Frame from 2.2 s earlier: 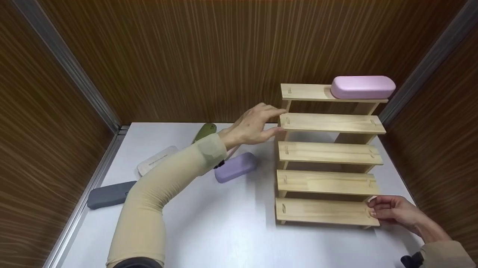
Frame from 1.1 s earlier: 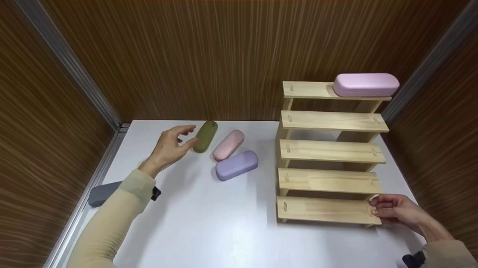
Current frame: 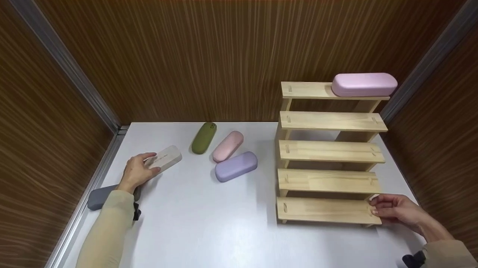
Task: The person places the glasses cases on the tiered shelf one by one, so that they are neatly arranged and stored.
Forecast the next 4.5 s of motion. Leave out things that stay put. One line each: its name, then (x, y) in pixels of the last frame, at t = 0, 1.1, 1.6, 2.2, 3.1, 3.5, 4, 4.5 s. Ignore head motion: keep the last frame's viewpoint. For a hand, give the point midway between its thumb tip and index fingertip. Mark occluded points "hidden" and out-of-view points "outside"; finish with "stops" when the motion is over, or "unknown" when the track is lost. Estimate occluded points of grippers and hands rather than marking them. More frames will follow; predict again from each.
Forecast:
off-white glasses case: (160, 162) (160, 162) (162, 159) (165, 153) (183, 138) (197, 129) (217, 115) hidden
left hand: (162, 159) (160, 163) (162, 160) (164, 151) (182, 137) (196, 128) (214, 113) unknown

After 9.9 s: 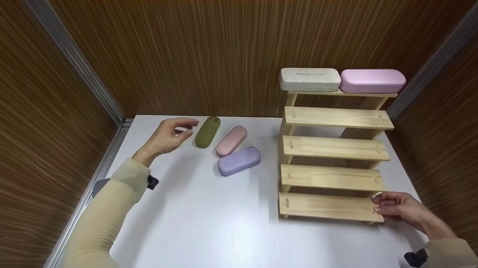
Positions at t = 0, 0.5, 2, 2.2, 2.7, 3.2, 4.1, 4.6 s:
dark blue-grey glasses case: (103, 184) (103, 184) (121, 184) (122, 183) (128, 181) (138, 179) (156, 168) (169, 163)
left hand: (200, 127) (181, 140) (136, 183) (138, 183) (143, 178) (153, 173) (171, 161) (185, 155)

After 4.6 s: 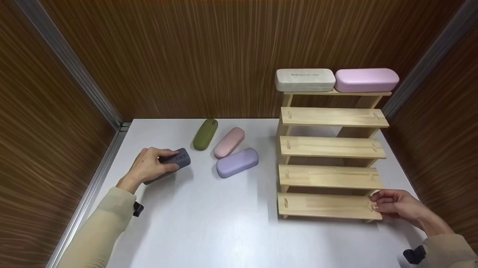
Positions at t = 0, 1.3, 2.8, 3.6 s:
dark blue-grey glasses case: (167, 165) (211, 148) (261, 127) (301, 114)
left hand: (183, 158) (229, 143) (280, 124) (319, 111)

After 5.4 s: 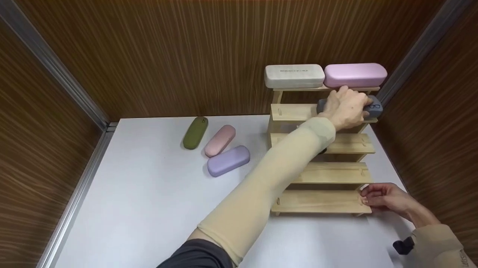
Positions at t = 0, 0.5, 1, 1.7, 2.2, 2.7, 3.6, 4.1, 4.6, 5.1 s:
left hand: (370, 111) (373, 112) (371, 111) (342, 117) (310, 121) (296, 131) (243, 156) (229, 158) (225, 163) (226, 165)

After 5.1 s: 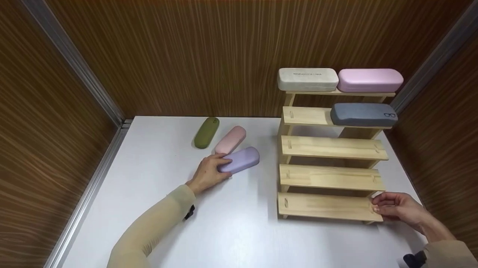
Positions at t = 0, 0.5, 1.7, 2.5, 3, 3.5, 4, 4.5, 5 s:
lavender glasses case: (238, 162) (238, 161) (230, 149) (239, 126) (255, 115) (270, 114) (286, 113) (297, 111) (303, 112)
left hand: (236, 165) (235, 164) (225, 151) (234, 129) (248, 117) (262, 114) (278, 112) (291, 110) (296, 111)

